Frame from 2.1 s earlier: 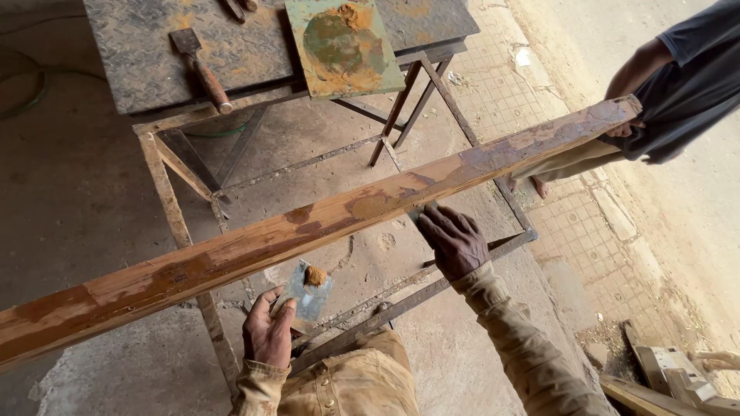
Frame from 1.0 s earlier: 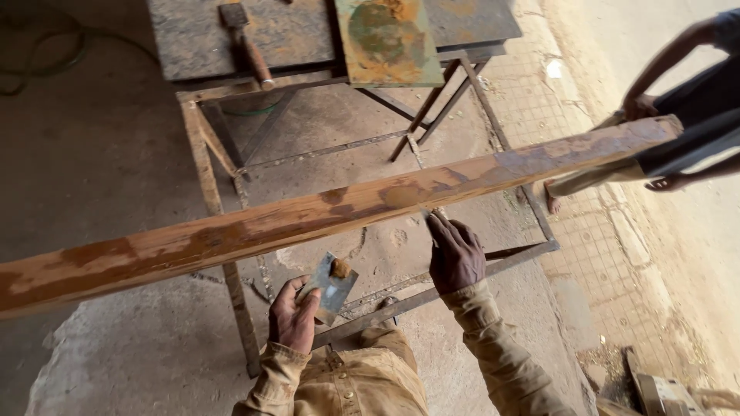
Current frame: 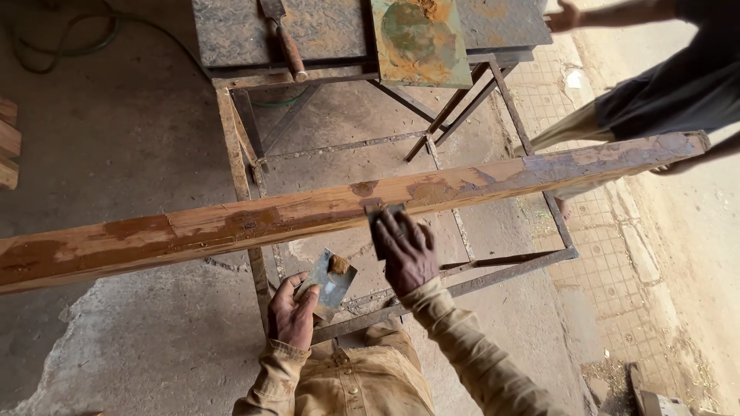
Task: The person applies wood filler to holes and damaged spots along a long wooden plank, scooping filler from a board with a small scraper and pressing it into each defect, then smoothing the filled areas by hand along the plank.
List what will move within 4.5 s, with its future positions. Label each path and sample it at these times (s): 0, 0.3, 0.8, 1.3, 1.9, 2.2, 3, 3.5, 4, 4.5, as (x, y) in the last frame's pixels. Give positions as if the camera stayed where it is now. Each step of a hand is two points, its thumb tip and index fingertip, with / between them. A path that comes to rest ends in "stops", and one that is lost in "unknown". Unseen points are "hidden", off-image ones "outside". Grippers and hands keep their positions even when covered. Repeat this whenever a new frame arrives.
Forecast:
metal scraper plate with filler lump: (328, 284) (322, 288) (322, 285) (319, 286) (320, 283) (321, 281) (327, 277) (325, 274) (304, 280) (303, 282)
small dark metal scraper: (385, 225) (412, 226) (368, 226) (386, 199) (376, 201) (375, 210) (369, 258) (337, 282) (373, 233) (356, 237)
left hand: (315, 287)/(311, 274) (309, 291)/(306, 280) (310, 288)/(308, 276) (307, 290)/(303, 278) (307, 287)/(305, 275) (308, 285)/(306, 274) (313, 282)/(310, 270) (311, 281)/(311, 275) (292, 285)/(289, 273) (290, 287)/(287, 275)
right hand: (392, 243)/(379, 219) (421, 238)/(412, 216) (380, 247)/(371, 218) (397, 209)/(387, 191) (391, 218)/(377, 191) (389, 225)/(375, 198) (388, 275)/(370, 253) (359, 295)/(340, 282) (384, 250)/(365, 227) (370, 255)/(350, 231)

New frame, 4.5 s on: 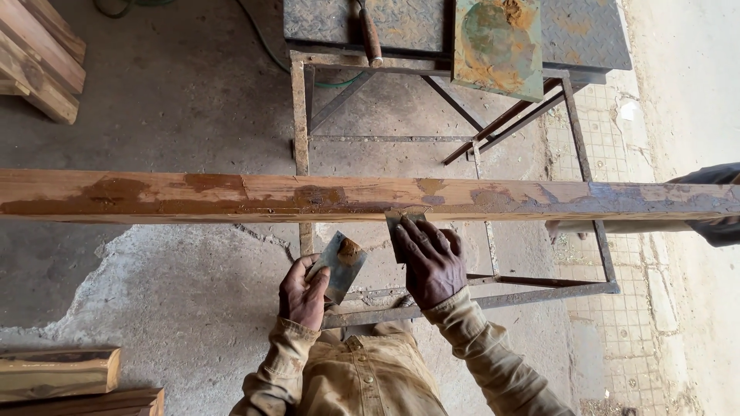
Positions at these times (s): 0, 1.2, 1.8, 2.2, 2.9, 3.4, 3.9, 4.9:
metal scraper plate with filler lump: (338, 266) (329, 273) (327, 273) (353, 273) (376, 343) (332, 313) (195, 205) (193, 186)
small dark metal scraper: (402, 230) (443, 222) (332, 231) (437, 262) (446, 372) (414, 346) (369, 273) (370, 236)
left hand: (325, 269)/(322, 257) (316, 276)/(314, 265) (321, 278)/(319, 267) (343, 271)/(343, 262) (366, 337)/(368, 325) (317, 309)/(322, 302) (173, 196)/(189, 199) (171, 177)/(190, 171)
right hand: (413, 250)/(399, 224) (444, 226)/(438, 214) (343, 247)/(338, 221) (446, 272)/(439, 251) (459, 377)/(456, 367) (427, 353)/(427, 343) (370, 279)/(382, 273) (361, 235)/(369, 230)

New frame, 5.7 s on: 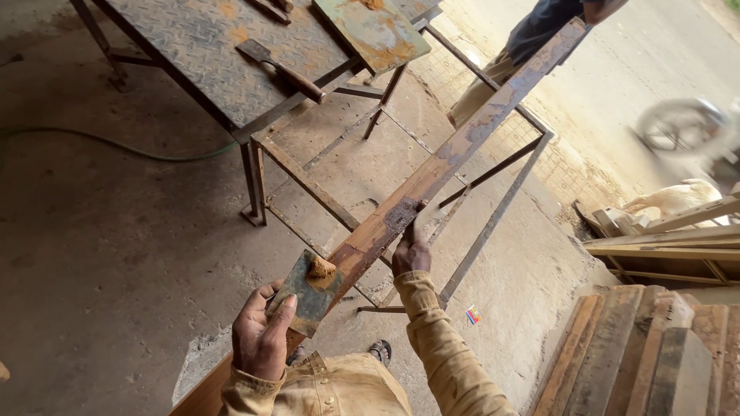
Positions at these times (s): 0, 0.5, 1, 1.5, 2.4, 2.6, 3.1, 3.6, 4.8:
metal scraper plate with filler lump: (306, 291) (309, 288) (301, 293) (312, 292) (318, 306) (321, 308) (328, 307) (323, 302) (308, 293)
small dark metal scraper: (416, 216) (449, 212) (425, 213) (403, 244) (443, 227) (433, 236) (424, 252) (411, 273) (400, 240)
left hand: (289, 297)/(289, 284) (293, 296)/(292, 281) (285, 301)/(286, 288) (296, 300)/(296, 286) (301, 313)/(301, 302) (305, 314)/(306, 303) (314, 314)/(315, 303) (306, 308)/(307, 297) (292, 301)/(291, 288)
right hand: (410, 236)/(411, 220) (459, 218)/(456, 211) (436, 223)/(426, 213) (414, 261)/(405, 243) (448, 242)/(453, 231) (434, 253)/(437, 239) (426, 267)/(429, 254) (413, 292)/(412, 277) (411, 252)/(406, 242)

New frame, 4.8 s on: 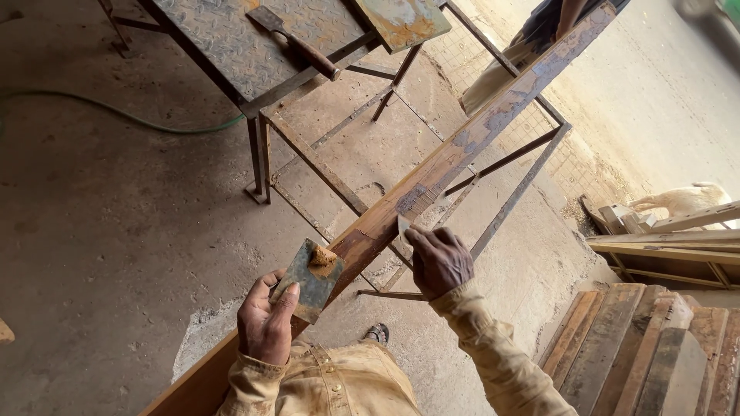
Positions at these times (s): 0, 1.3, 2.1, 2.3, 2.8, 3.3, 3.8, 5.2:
metal scraper plate with filler lump: (309, 278) (308, 281) (307, 293) (309, 293) (310, 291) (308, 292) (302, 281) (320, 283)
small dark metal scraper: (405, 229) (428, 239) (429, 220) (404, 235) (411, 240) (393, 244) (419, 275) (406, 275)
left hand: (292, 286)/(291, 272) (291, 288)/(291, 276) (289, 299)/(290, 287) (292, 300)/(294, 288) (292, 296)/(293, 284) (291, 297)/(290, 285) (285, 287)/(283, 277) (303, 290)/(303, 279)
right hand: (415, 241)/(411, 231) (427, 249)/(423, 240) (430, 238)/(432, 224) (406, 257)/(408, 243) (409, 260)/(416, 247) (381, 264)/(396, 244) (424, 282)/(424, 270) (417, 277)/(413, 267)

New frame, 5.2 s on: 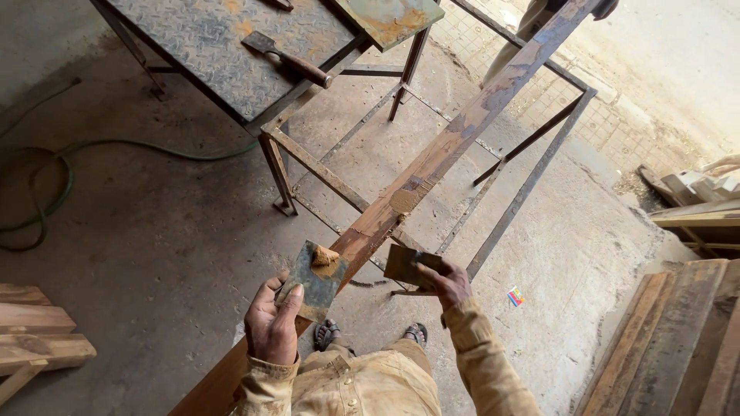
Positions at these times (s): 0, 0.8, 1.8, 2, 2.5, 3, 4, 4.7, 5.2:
metal scraper plate with filler lump: (313, 280) (301, 275) (304, 280) (306, 280) (307, 283) (308, 285) (310, 280) (300, 274) (300, 271)
small dark metal scraper: (412, 266) (401, 211) (406, 221) (392, 228) (420, 239) (401, 244) (402, 267) (399, 223) (382, 260)
right hand: (422, 266)/(419, 258) (412, 226)/(405, 214) (413, 232)/(407, 218) (406, 245)/(397, 233) (431, 261)/(428, 247) (402, 264)/(405, 247) (402, 283)/(396, 260) (407, 235)/(403, 222) (391, 270)/(381, 253)

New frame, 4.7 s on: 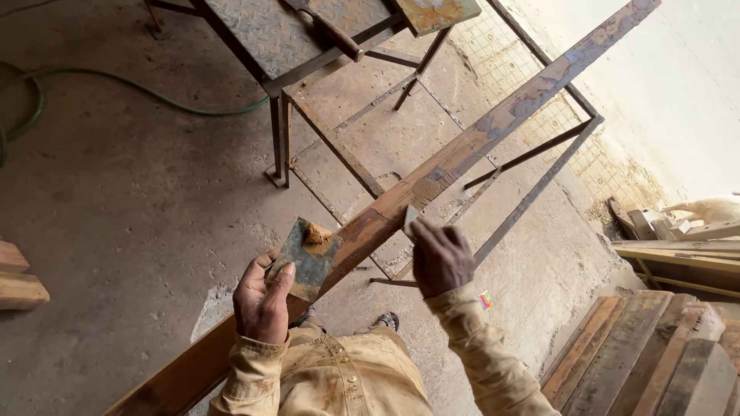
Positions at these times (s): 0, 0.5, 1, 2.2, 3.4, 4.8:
metal scraper plate with filler lump: (304, 259) (305, 255) (327, 255) (297, 263) (349, 301) (264, 297)
small dark metal scraper: (412, 222) (395, 257) (362, 251) (424, 282) (456, 195) (428, 237)
left hand: (287, 265)/(287, 254) (289, 264)/(288, 254) (316, 264)/(316, 252) (277, 273)/(277, 261) (334, 313)/(330, 296) (246, 306)/(251, 290)
right hand: (418, 234)/(417, 221) (402, 268)/(397, 250) (391, 271)/(379, 251) (437, 287)/(435, 277) (468, 207)/(463, 194) (435, 248)/(432, 233)

